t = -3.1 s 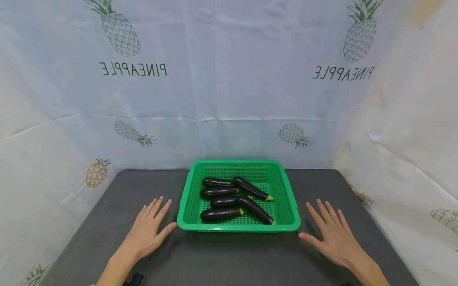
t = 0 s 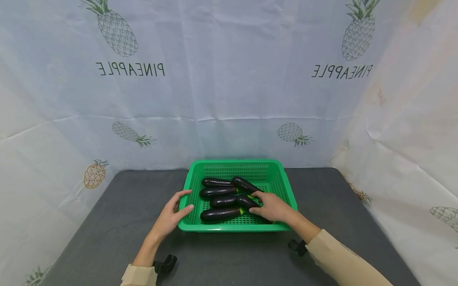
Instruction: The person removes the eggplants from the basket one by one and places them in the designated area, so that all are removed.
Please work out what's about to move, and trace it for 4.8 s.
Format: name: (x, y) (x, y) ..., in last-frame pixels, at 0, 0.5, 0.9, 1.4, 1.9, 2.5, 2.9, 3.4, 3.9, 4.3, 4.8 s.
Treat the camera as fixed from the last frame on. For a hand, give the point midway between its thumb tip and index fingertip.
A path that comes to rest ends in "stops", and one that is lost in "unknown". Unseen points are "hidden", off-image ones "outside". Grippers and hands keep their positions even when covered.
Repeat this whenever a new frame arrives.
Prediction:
dark purple eggplant: (254, 207) (253, 207) (251, 206) (256, 205) (265, 198) (285, 180) (301, 175) (308, 180) (306, 190) (307, 193) (309, 200)
right hand: (251, 205) (249, 208) (247, 207) (252, 205) (261, 198) (285, 180) (301, 174) (308, 179) (306, 191) (304, 194) (307, 191)

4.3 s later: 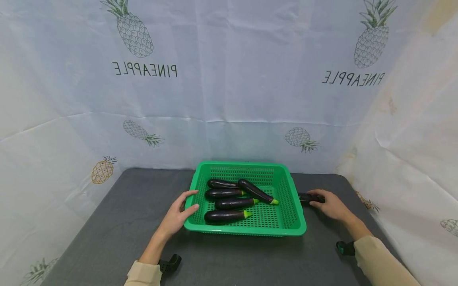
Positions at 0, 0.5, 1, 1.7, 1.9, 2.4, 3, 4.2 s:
right hand: (310, 199) (313, 196) (310, 185) (285, 172) (277, 169) (259, 169) (248, 176) (247, 184)

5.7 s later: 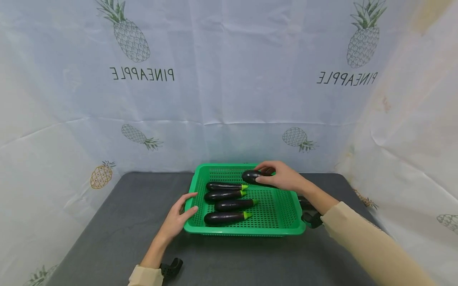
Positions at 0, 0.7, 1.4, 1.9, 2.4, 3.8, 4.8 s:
dark purple eggplant: (261, 177) (285, 178) (307, 186) (319, 191) (317, 205) (314, 218) (322, 218)
right hand: (256, 177) (280, 177) (304, 185) (316, 193) (312, 206) (311, 209) (298, 190)

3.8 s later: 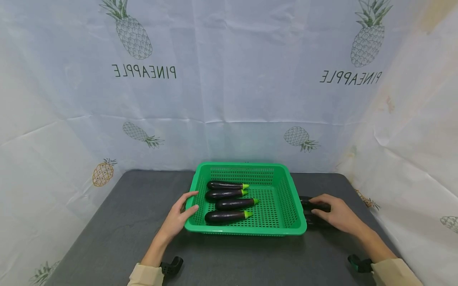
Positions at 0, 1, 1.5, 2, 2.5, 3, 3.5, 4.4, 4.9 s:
right hand: (313, 209) (300, 190) (284, 185) (266, 181) (252, 178) (239, 182) (234, 192) (230, 204) (230, 201)

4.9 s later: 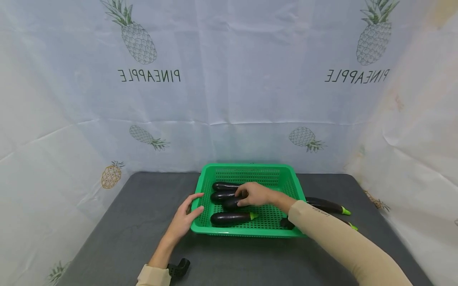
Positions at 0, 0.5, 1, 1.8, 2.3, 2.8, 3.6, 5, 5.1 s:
dark purple eggplant: (240, 203) (243, 194) (251, 186) (275, 184) (295, 185) (318, 191) (333, 209) (335, 232) (335, 231)
right hand: (236, 203) (240, 194) (248, 186) (275, 185) (296, 187) (318, 193) (339, 210) (334, 235) (333, 234)

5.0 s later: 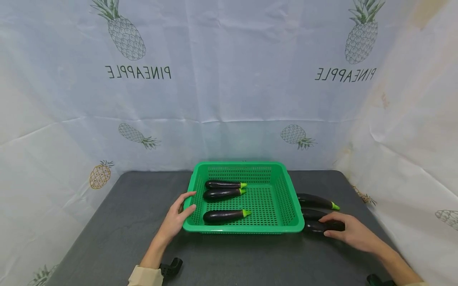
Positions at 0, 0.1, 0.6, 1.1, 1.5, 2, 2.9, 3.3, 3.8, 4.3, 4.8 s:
right hand: (324, 230) (323, 229) (320, 226) (321, 223) (325, 210) (311, 206) (295, 205) stops

